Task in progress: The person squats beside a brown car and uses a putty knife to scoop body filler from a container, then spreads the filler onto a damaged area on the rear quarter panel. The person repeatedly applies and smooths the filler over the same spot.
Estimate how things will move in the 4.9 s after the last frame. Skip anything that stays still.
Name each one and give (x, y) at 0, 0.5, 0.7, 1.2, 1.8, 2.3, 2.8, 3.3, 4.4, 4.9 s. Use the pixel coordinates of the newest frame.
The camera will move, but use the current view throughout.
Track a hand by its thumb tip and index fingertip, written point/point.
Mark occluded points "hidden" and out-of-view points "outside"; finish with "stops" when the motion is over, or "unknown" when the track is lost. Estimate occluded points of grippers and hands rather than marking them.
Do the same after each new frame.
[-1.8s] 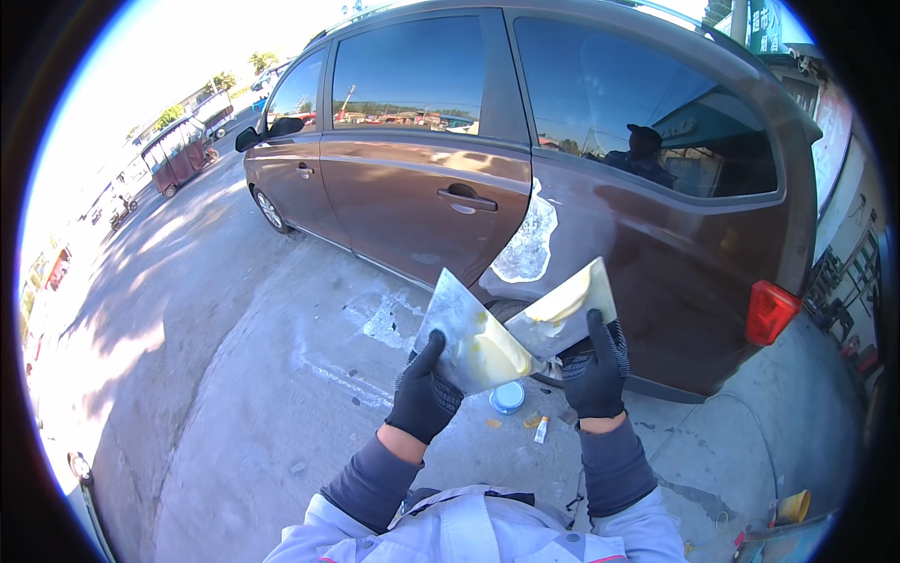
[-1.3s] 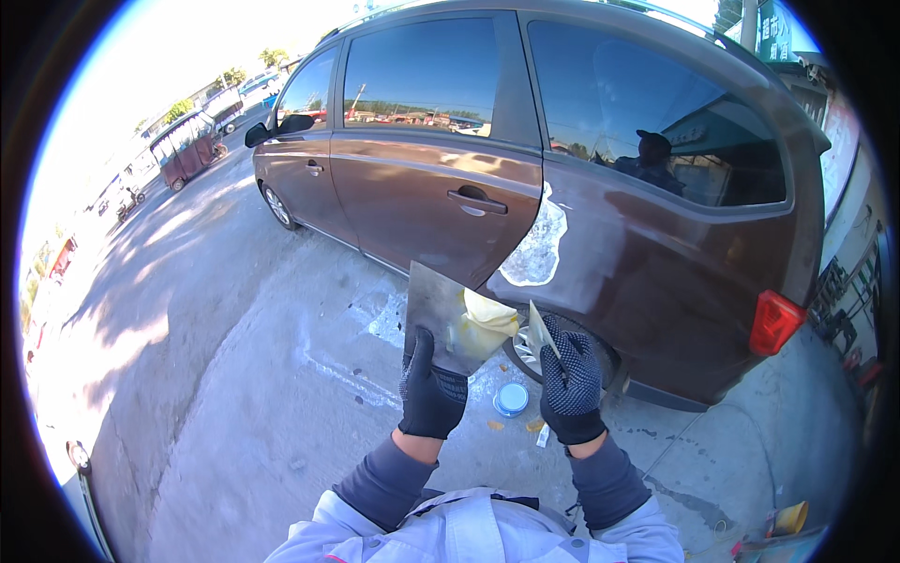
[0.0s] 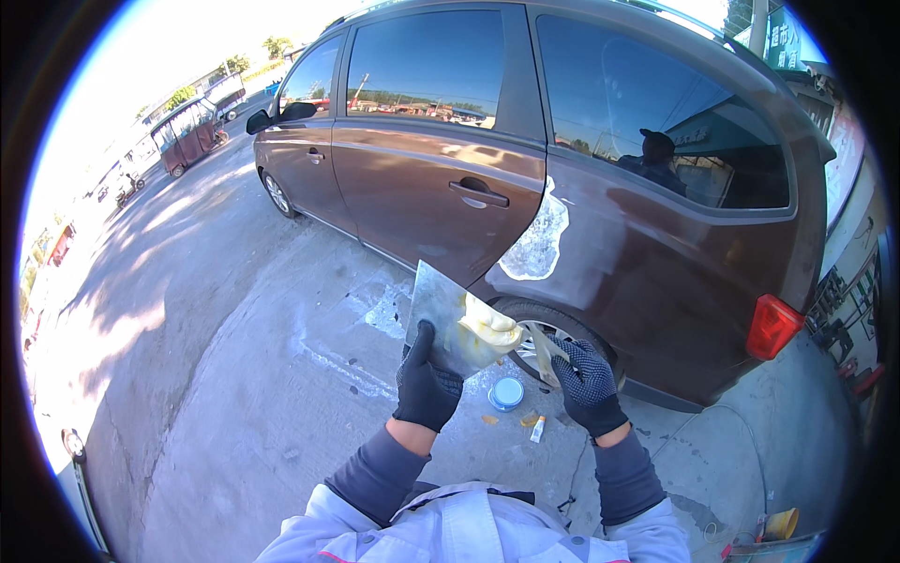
wide metal putty scraper: (458, 321) (472, 310) (499, 324) (485, 327) (464, 321) (502, 337) (496, 350) (447, 315) (496, 337) (466, 318)
smaller metal putty scraper: (546, 352) (528, 355) (513, 342) (592, 324) (544, 356) (546, 344) (575, 324) (543, 336) (596, 322) (559, 332)
left hand: (435, 332)/(446, 317) (442, 332)/(452, 319) (486, 352)/(489, 329) (460, 340)/(470, 323) (441, 335)/(442, 316) (490, 361)/(501, 343) (464, 350)/(470, 336) (425, 331)/(430, 311) (463, 335)/(480, 325) (445, 337)/(452, 320)
right hand: (558, 365)/(552, 343) (533, 377)/(534, 348) (518, 375)/(518, 346) (594, 346)/(611, 321) (562, 352)/(555, 338) (558, 340)/(556, 323) (583, 347)/(588, 319) (551, 351)/(549, 323) (602, 345)/(616, 323) (564, 355)/(564, 325)

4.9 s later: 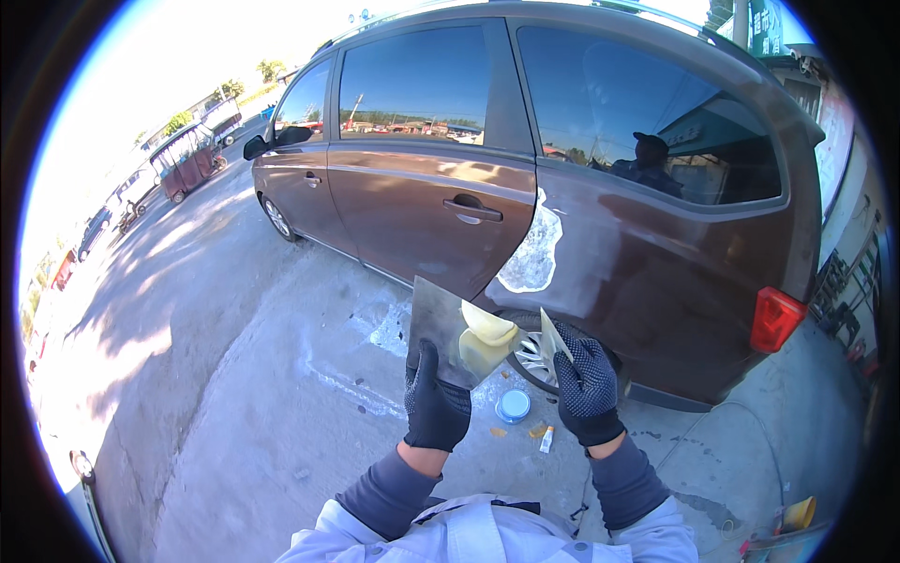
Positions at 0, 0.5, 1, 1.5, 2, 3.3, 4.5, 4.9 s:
wide metal putty scraper: (460, 334) (470, 335) (469, 337) (447, 334) (495, 350) (460, 325) (453, 340) (471, 326)
smaller metal putty scraper: (553, 342) (542, 352) (587, 331) (548, 362) (542, 356) (480, 385) (538, 366) (481, 376)
left hand: (440, 353)/(447, 336) (442, 358)/(453, 337) (439, 349)/(451, 336) (413, 341)/(431, 329) (480, 372)/(494, 359) (435, 347)/(442, 330) (421, 350)/(433, 341) (450, 351)/(456, 335)
right hand: (559, 364)/(557, 335) (542, 373)/(545, 344) (589, 353)/(599, 326) (563, 365)/(557, 350) (549, 359)/(548, 344) (505, 407)/(498, 381) (551, 377)/(546, 360) (501, 402)/(491, 376)

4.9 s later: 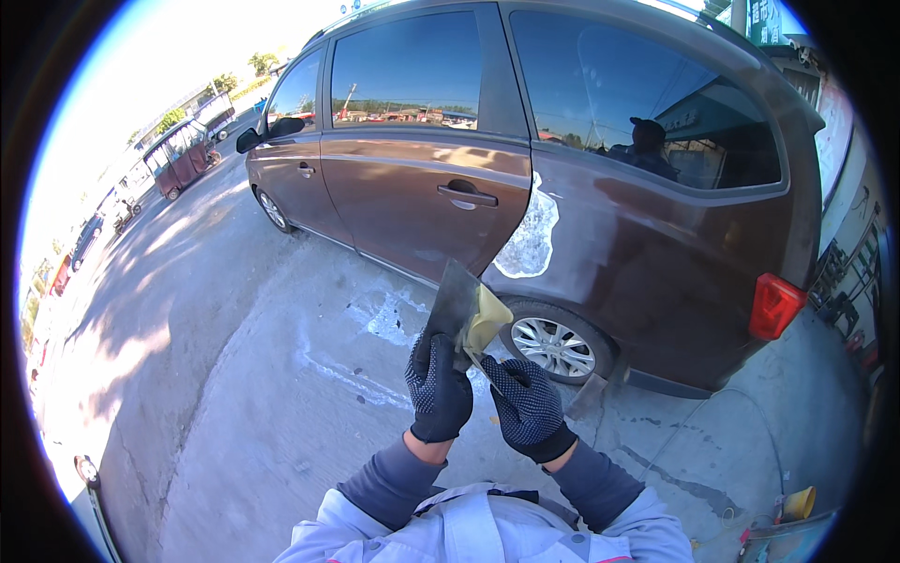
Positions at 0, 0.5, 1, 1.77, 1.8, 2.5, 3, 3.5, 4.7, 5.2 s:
wide metal putty scraper: (465, 312) (491, 315) (462, 336) (416, 329) (415, 330) (357, 343) (353, 355) (398, 340) (510, 315) (520, 313)
smaller metal putty scraper: (477, 363) (486, 373) (532, 350) (483, 345) (480, 346) (410, 345) (416, 410) (450, 355) (576, 347) (575, 370)
left hand: (444, 339)/(451, 322) (465, 347)/(470, 327) (430, 341)/(440, 328) (403, 348)/(417, 329) (394, 346)/(412, 328) (333, 344)/(344, 336) (323, 360)/(339, 352) (377, 358)/(391, 339) (488, 323)/(498, 311) (486, 312)/(498, 308)
right hand: (498, 390)/(487, 363) (501, 398)/(495, 371) (535, 377)/(528, 362) (496, 340)/(493, 329) (488, 340)/(486, 328) (411, 386)/(403, 362) (430, 417)/(428, 406) (456, 381)/(453, 353) (586, 360)/(583, 340) (586, 380)/(583, 366)

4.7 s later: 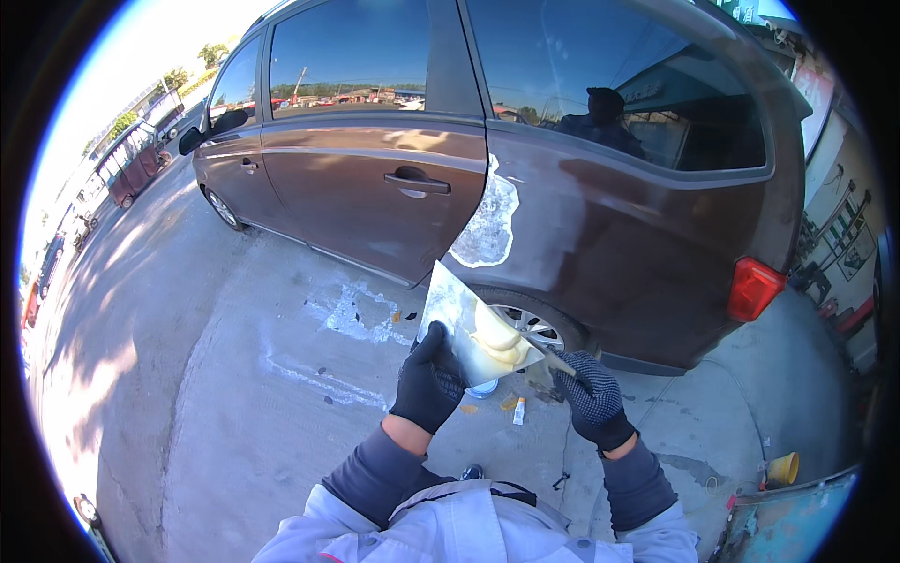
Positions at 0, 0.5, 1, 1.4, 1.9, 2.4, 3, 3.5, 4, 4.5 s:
wide metal putty scraper: (471, 328) (482, 322) (537, 381) (541, 350) (665, 419) outside hidden hidden hidden hidden
smaller metal putty scraper: (548, 363) (548, 385) (581, 392) (602, 397) (637, 461) outside hidden hidden hidden hidden
left hand: (446, 340)/(457, 322) (443, 324)/(457, 317) (510, 365)/(539, 366) (505, 346)/(528, 344) (621, 445)/(651, 431) outside unknown
right hand: (560, 377)/(556, 355) (561, 395)/(556, 380) (558, 386)/(553, 363) (625, 397)/(621, 390) (619, 483)/(631, 469) outside unknown

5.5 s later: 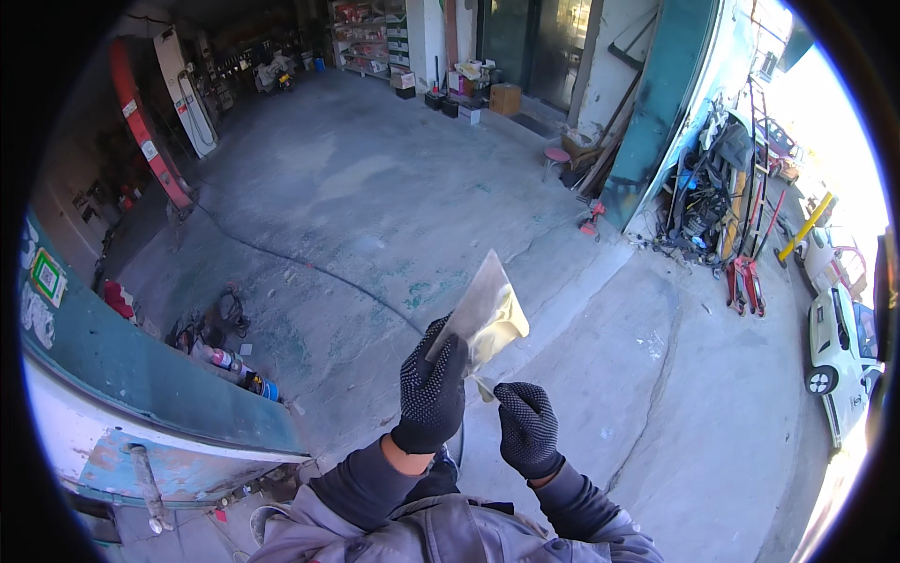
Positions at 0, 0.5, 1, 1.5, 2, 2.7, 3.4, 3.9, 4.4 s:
wide metal putty scraper: (487, 312) (425, 252) (420, 166) (497, 112) (501, 122) (487, 97) (462, 82) (416, 80) (447, 55)
smaller metal putty scraper: (484, 387) (478, 264) (427, 220) (495, 153) (532, 117) (521, 104) (501, 67) (449, 74) (449, 72)
left hand: (457, 361)/(454, 326) (389, 252)/(394, 268) (404, 208)/(404, 175) (486, 120)/(485, 118) (481, 119)/(480, 123) (471, 98)/(473, 98) (449, 83)/(453, 84) (402, 83)/(403, 83) (444, 60)/(441, 57)
right hand: (516, 405)/(512, 386) (490, 269)/(482, 254) (443, 243)/(433, 217) (502, 168)/(499, 151) (539, 125)/(536, 116) (528, 99)/(525, 102) (509, 66)/(504, 65) (453, 74)/(448, 72) (452, 79)/(451, 70)

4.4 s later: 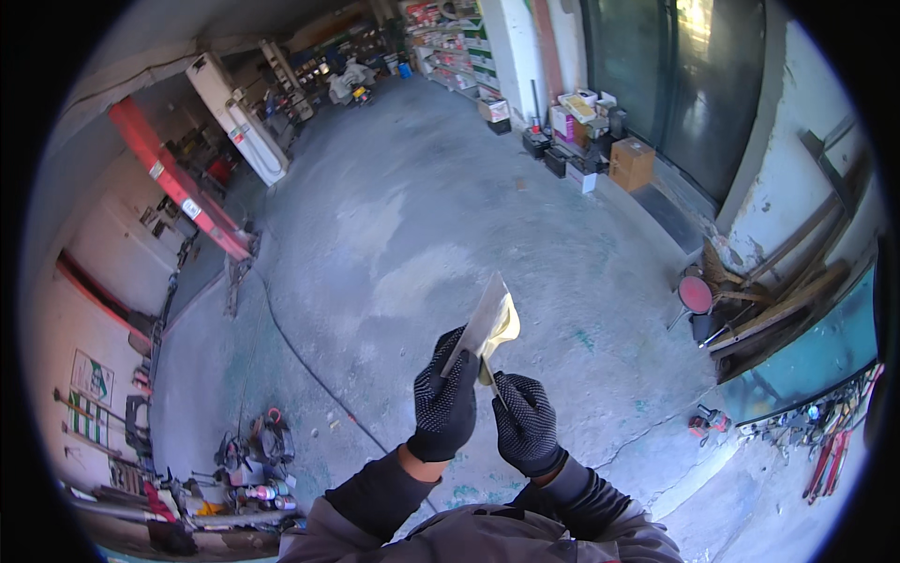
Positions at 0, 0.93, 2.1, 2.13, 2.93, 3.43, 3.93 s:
wide metal putty scraper: (488, 324) (607, 172) (655, 147) (660, 151) (653, 123) (637, 105) (635, 94)
smaller metal putty scraper: (491, 379) (630, 196) (669, 137) (669, 138) (682, 106) (674, 103) (655, 81)
left hand: (470, 360)/(468, 332) (593, 200)/(600, 176) (639, 140)/(643, 141) (649, 144)/(654, 145) (646, 120)/(644, 120) (631, 105)/(629, 104) (629, 92)/(630, 93)
right hand: (498, 402)/(495, 378) (636, 224)/(637, 197) (670, 141)/(667, 133) (671, 140)/(668, 130) (689, 111)/(685, 110) (682, 107)/(678, 100) (661, 82)/(659, 83)

